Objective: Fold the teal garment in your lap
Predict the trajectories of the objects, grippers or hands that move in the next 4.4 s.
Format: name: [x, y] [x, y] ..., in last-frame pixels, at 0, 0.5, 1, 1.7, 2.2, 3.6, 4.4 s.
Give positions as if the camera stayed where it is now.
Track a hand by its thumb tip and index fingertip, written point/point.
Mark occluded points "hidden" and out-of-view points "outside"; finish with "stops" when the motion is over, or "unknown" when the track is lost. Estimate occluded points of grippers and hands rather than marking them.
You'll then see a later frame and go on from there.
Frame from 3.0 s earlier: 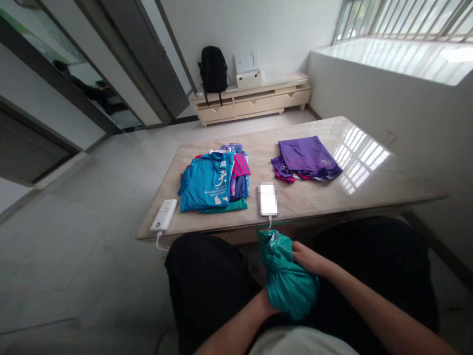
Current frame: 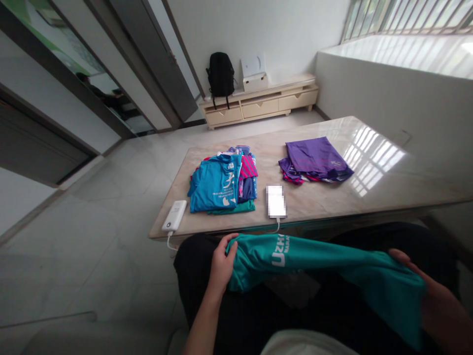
teal garment with white lettering: [325, 262] [296, 270] [298, 273] [309, 271] [305, 278] [329, 273] [332, 259]
left hand: [237, 241]/[238, 235] [309, 310]/[288, 259] [282, 260]/[284, 274] [306, 280]/[296, 280] [297, 268]/[294, 259] [302, 286]/[300, 291] [284, 258]/[285, 269]
right hand: [391, 256]/[369, 258] [312, 251]/[305, 245] [317, 269]/[309, 254] [325, 252]/[322, 261] [314, 257]/[312, 262] [345, 254]/[344, 261] [375, 238]/[373, 232]

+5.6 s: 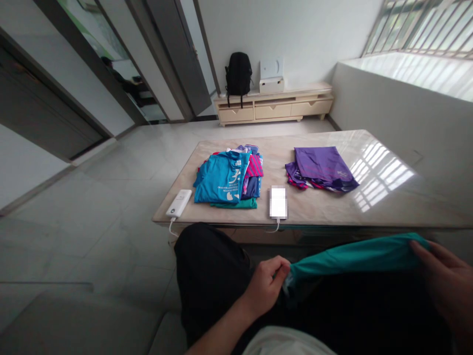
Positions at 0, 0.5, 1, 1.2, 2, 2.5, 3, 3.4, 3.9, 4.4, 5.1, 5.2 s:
teal garment with white lettering: [351, 258] [310, 280] [295, 286] [292, 286] [312, 270] [314, 266] [310, 258] [304, 256] [297, 274] [292, 270] [298, 283] [297, 281]
left hand: [289, 265]/[292, 275] [307, 284]/[308, 292] [296, 278]/[293, 286] [299, 279]/[295, 285] [272, 276]/[276, 273] [272, 274]/[275, 264] [265, 247]/[265, 242] [265, 235]/[258, 245] [299, 262]/[295, 267] [294, 269]/[293, 275] [300, 276]/[301, 277] [299, 272]/[300, 273]
right hand: [409, 241]/[409, 243] [324, 280]/[311, 254] [296, 284]/[294, 280] [298, 282]/[293, 279] [337, 247]/[336, 246] [351, 241]/[348, 239] [356, 235]/[353, 233] [344, 238]/[345, 238] [302, 259]/[302, 262] [296, 268]/[294, 269] [296, 280]/[292, 260] [297, 275]/[293, 265]

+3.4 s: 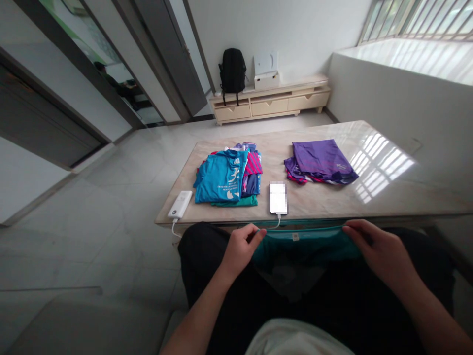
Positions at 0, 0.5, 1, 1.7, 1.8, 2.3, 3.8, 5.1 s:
teal garment with white lettering: [305, 249] [299, 267] [294, 263] [300, 276] [299, 273] [296, 263] [302, 266] [324, 260]
left hand: [265, 230]/[259, 241] [300, 255]/[296, 261] [296, 263]/[295, 268] [302, 269]/[303, 269] [300, 265]/[301, 266] [294, 251]/[297, 252] [295, 260]/[294, 249] [276, 267]/[273, 264]
right hand: [344, 229]/[345, 229] [303, 252]/[303, 255] [298, 261]/[296, 263] [298, 273]/[293, 254] [298, 268]/[295, 258] [303, 254]/[294, 250] [306, 247]/[302, 245] [368, 226]/[365, 221]

